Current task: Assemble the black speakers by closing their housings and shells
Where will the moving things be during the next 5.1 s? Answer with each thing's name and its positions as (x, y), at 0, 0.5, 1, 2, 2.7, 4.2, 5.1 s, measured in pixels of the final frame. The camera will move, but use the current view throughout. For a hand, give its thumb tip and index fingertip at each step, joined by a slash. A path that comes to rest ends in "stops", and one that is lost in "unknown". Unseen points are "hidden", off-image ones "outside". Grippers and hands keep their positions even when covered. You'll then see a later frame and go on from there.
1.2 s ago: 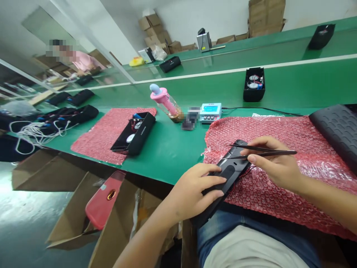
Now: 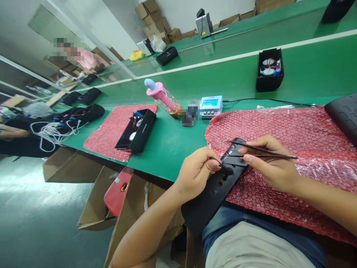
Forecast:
black speaker housing with port openings: (218, 183) (219, 182) (218, 182) (216, 182) (218, 181) (216, 174) (216, 183)
black tweezers: (265, 154) (272, 157) (261, 182) (267, 183) (276, 134) (252, 180) (252, 180)
black oval rubber cover: (222, 167) (222, 166) (215, 168) (212, 158) (215, 166) (166, 168) (197, 173)
open black speaker housing with drivers: (269, 70) (269, 70) (269, 70) (269, 70) (269, 70) (309, 54) (308, 141)
left hand: (217, 159)/(219, 166) (210, 162)/(217, 163) (209, 170)/(213, 168) (220, 163)/(224, 159) (219, 162)/(224, 161) (166, 171)/(174, 165) (197, 184)/(205, 171)
right hand: (244, 158)/(249, 150) (253, 160)/(254, 160) (243, 191)/(242, 181) (248, 180)/(243, 184) (263, 126)/(265, 132) (313, 78)/(320, 74) unknown

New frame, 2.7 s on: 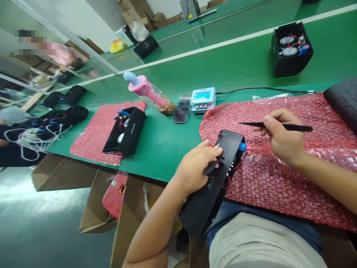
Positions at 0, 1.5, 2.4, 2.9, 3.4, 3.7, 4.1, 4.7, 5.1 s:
black speaker housing with port openings: (215, 182) (213, 174) (213, 183) stops
black tweezers: (274, 126) (251, 174) stops
black oval rubber cover: (211, 167) (157, 172) (191, 176) (208, 180) (212, 176) (210, 176) (211, 172) stops
open black speaker housing with drivers: (291, 50) (312, 30) (313, 133) stops
left hand: (215, 162)/(221, 161) (156, 176)/(167, 167) (191, 189)/(200, 172) (201, 192)/(203, 174) (210, 189)/(212, 172) (205, 187)/(209, 176) (200, 188)/(209, 179) (199, 192)/(206, 187) (199, 192)/(207, 187)
right hand: (261, 119)/(263, 125) (312, 61)/(320, 57) unknown

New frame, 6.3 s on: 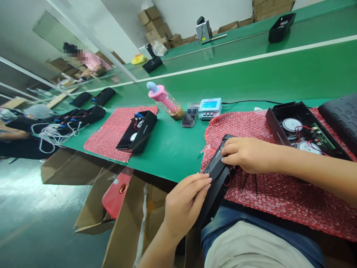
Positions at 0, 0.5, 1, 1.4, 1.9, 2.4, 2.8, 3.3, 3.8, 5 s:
black speaker housing with port openings: (216, 181) (217, 181) (216, 181) (216, 181) (217, 180) (218, 180) (218, 178) (215, 172) (214, 173) (221, 172)
black oval rubber cover: (216, 170) (216, 172) (215, 174) (215, 175) (215, 174) (217, 173) (217, 173) (214, 177) (213, 176) (217, 177)
left hand: (205, 185)/(212, 182) (203, 188)/(213, 185) (198, 187)/(210, 186) (200, 187)/(211, 188) (202, 187)/(210, 188) (203, 191)/(214, 188) (202, 192)/(214, 190) (199, 192)/(210, 189) (199, 192)/(210, 189) (207, 190)/(217, 176)
right hand: (233, 160)/(227, 166) (231, 160)/(224, 164) (231, 160)/(225, 165) (231, 160)/(225, 165) (231, 160)/(225, 165) (232, 161)/(225, 166) (234, 161)/(226, 166) (224, 185)/(217, 188) (229, 184)/(219, 189) (248, 186)/(257, 193)

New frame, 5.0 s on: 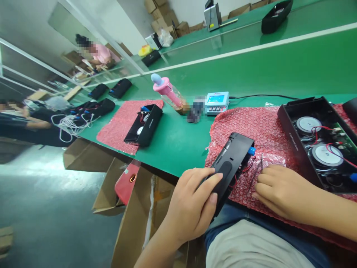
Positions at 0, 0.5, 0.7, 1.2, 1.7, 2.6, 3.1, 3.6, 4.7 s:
black speaker housing with port openings: (226, 173) (230, 169) (230, 170) (218, 172) (216, 173) (233, 179) (232, 181) (232, 180) (231, 168)
black tweezers: (257, 175) (257, 174) (256, 175) (255, 175) (254, 175) (246, 161) (246, 159) (246, 156) hidden
left hand: (211, 191)/(222, 177) (225, 188)/(229, 163) (224, 187)/(230, 163) (211, 173)/(212, 152) (206, 168)/(207, 151) (230, 179)/(226, 157) (234, 181)/(233, 160) (231, 179)/(228, 156) (217, 195)/(213, 178)
right hand: (255, 189)/(264, 198) (259, 181)/(260, 187) (256, 179)/(254, 178) (264, 188)/(255, 187) (255, 181)/(252, 173) (253, 162)/(256, 169) (251, 169)/(261, 181) (252, 165)/(270, 170) unknown

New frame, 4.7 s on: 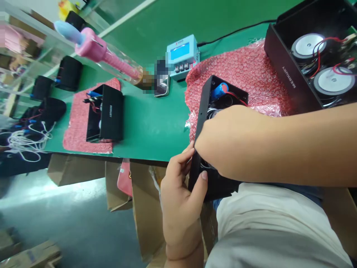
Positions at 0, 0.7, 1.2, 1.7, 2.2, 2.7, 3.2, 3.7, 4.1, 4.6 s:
black speaker housing with port openings: (215, 134) (218, 132) (221, 131) (218, 141) (234, 138) (235, 135) (237, 135) (231, 134) (231, 132) (228, 133)
black oval rubber cover: hidden hidden (209, 147) (206, 146) (235, 139) (243, 144) (244, 140) (237, 138) (233, 137) (233, 138)

